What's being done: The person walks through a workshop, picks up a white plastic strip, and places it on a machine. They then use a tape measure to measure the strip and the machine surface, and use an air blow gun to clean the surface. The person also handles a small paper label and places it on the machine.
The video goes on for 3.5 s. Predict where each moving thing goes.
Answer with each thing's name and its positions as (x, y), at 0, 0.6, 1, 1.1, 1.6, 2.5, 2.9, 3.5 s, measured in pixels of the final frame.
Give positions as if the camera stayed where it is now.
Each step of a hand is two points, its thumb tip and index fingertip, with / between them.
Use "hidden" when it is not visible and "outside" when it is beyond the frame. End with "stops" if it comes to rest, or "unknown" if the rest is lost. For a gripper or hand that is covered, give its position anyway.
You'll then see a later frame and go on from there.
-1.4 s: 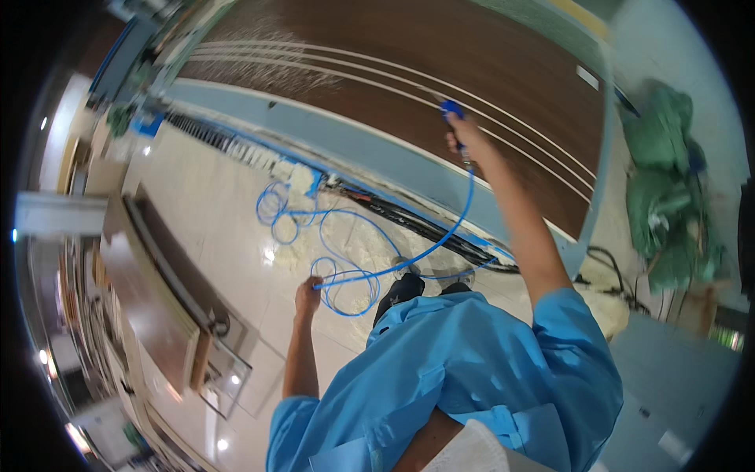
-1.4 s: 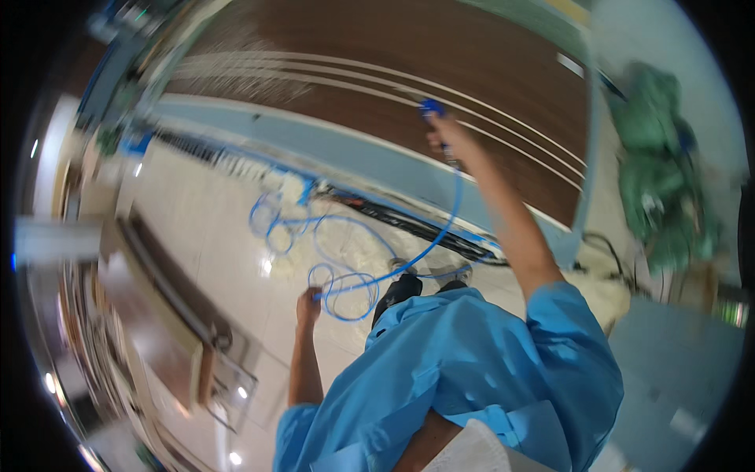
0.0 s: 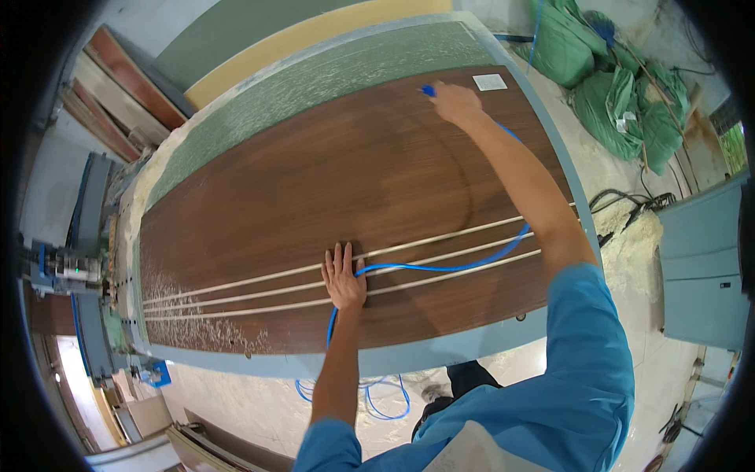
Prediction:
blue air blow gun: (431, 91) (504, 63) (410, 79) (381, 86) (361, 102) (406, 243) (369, 343) (282, 341)
blue air hose: (442, 269) (440, 260) (429, 272) (422, 272) (407, 277) (421, 295) (375, 443) outside
left hand: (359, 261)/(346, 244) (362, 266)/(347, 249) (364, 266)/(348, 250) (365, 266)/(349, 250) (365, 268)/(349, 252) (347, 287)/(338, 276) (317, 444)/(310, 439) outside/(251, 471)
right hand: (434, 99)/(442, 96) (498, 67)/(504, 74) (408, 78)/(418, 86) (379, 84)/(388, 91) (352, 107)/(352, 110) (404, 243)/(420, 252) (367, 348)/(380, 348) (281, 342)/(293, 348)

